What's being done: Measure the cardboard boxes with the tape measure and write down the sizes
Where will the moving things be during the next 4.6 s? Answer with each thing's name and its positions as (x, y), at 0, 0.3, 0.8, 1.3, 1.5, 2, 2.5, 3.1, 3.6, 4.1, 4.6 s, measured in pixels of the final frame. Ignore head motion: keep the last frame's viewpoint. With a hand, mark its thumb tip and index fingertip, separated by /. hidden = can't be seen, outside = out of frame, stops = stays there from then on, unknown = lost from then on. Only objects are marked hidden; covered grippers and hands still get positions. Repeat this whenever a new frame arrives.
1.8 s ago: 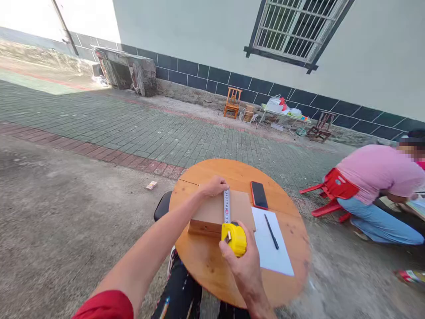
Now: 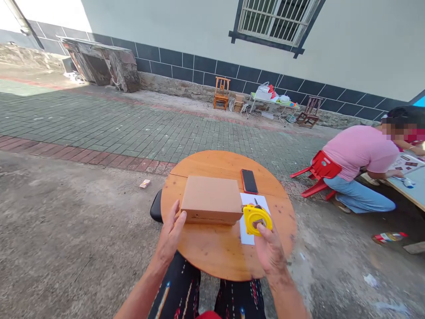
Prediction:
yellow tape measure: (257, 220) (254, 220) (241, 202) (204, 179) stops
brown cardboard box: (212, 199) (212, 199) (205, 202) (204, 204) (204, 204) (208, 204) (206, 189) (202, 188) stops
black pen: (256, 202) (256, 202) (256, 202) (256, 202) (256, 202) (256, 202) (256, 202) (256, 202) (256, 202) (287, 228) (338, 269)
left hand: (184, 210)/(180, 200) (187, 208)/(188, 199) (180, 211)/(181, 204) (179, 212)/(181, 203) (181, 212)/(180, 203) (180, 211)/(180, 203) (177, 193)/(174, 185) outside/(280, 308) (262, 314)/(273, 309) (251, 269)/(258, 248) (250, 260)/(256, 250)
right hand: (259, 221)/(256, 206) (254, 220)/(253, 207) (238, 203)/(240, 192) (220, 213)/(219, 192) (218, 208)/(218, 190) (233, 205)/(237, 194) (234, 196)/(235, 189) (275, 244)/(265, 233) (281, 227)/(276, 227) (288, 231)/(284, 228) (335, 273)/(329, 268)

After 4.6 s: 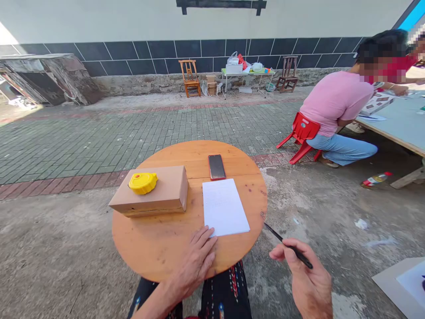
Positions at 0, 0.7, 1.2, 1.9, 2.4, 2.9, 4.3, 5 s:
black pen: (288, 245) (258, 232) (259, 256) (232, 230) (227, 225) (225, 225) stops
white sheet of paper: (224, 207) (226, 207) (225, 218) (223, 213) stops
left hand: (211, 255)/(219, 241) (219, 232)/(217, 216) (213, 245)/(213, 229) (206, 247)/(213, 241) (204, 246)/(210, 238) stops
right hand: (286, 250)/(284, 244) (267, 216)/(258, 226) (270, 236)/(261, 248) (219, 222)/(219, 223) (210, 218)/(210, 221) (209, 217)/(208, 221) stops

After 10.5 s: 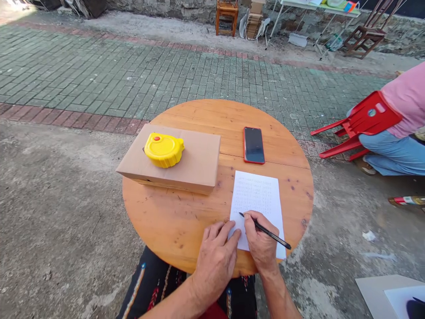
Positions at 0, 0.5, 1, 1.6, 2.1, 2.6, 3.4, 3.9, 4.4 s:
black pen: (265, 230) (264, 230) (271, 232) (268, 229) (267, 229) (267, 231) (290, 267) outside outside
left hand: (230, 242)/(241, 233) (230, 242)/(242, 233) (230, 243)/(241, 233) (230, 242)/(241, 233) (230, 242)/(241, 233) (230, 242)/(241, 233) (230, 242)/(241, 237) (230, 243)/(240, 240) (231, 248)/(239, 244)
right hand: (249, 215)/(243, 217) (248, 215)/(243, 217) (253, 214)/(249, 217) (251, 214)/(246, 216) (251, 214)/(246, 215) (250, 214)/(246, 217) (275, 241)/(272, 228) (357, 294)/(339, 258) unknown

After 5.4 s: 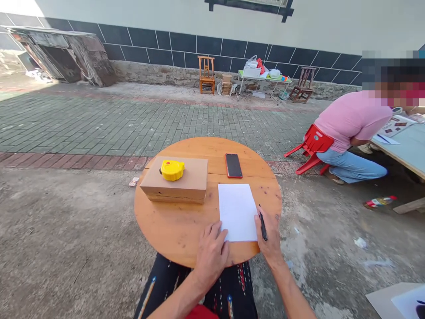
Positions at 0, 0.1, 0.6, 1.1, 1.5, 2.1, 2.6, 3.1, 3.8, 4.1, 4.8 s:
yellow tape measure: (172, 170) (172, 170) (172, 170) (172, 170) (172, 170) (172, 170) (172, 170) (172, 170) (229, 187) (240, 205) (248, 214)
brown cardboard box: (175, 180) (175, 180) (175, 180) (175, 180) (175, 180) (175, 180) (180, 180) (190, 198) (185, 198) (184, 198) (181, 203)
black pen: (262, 223) (262, 225) (240, 208) (240, 198) stops
left hand: (222, 241)/(229, 234) (222, 241)/(228, 234) (222, 240)/(228, 233) (222, 240)/(228, 233) (225, 232)/(230, 227) (205, 246)/(212, 232) (148, 179)/(149, 174) (146, 207)/(153, 197) (145, 215)/(154, 202) (140, 208)/(155, 198) (157, 226)/(156, 208)
right hand: (257, 218)/(256, 208) (257, 219)/(256, 208) (244, 207)/(233, 201) (247, 219)/(240, 211) (244, 211)/(240, 204) (248, 209)/(248, 201) (201, 180)/(205, 172) (200, 201)/(214, 182) (217, 192)/(224, 180) (237, 204)/(236, 200) (257, 212)/(246, 203)

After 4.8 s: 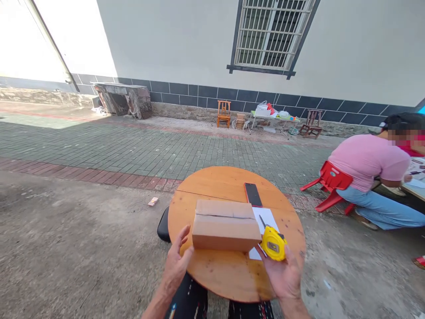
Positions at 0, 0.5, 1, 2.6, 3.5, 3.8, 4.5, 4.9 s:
yellow tape measure: (274, 244) (276, 249) (257, 303) (269, 208) (258, 238) (250, 251) (235, 261) (232, 271)
left hand: (193, 245)/(190, 228) (188, 248)/(185, 240) (219, 275)/(212, 289) (197, 199)/(188, 208) (205, 188)/(197, 196) (224, 205)/(218, 209) (233, 197)/(228, 197) (230, 200)/(222, 202)
right hand: (284, 242)/(271, 232) (290, 248)/(269, 238) outside/(242, 282) (273, 202)/(270, 208) (252, 246)/(256, 226) (240, 257)/(251, 237) (223, 259)/(239, 234) (224, 273)/(236, 246)

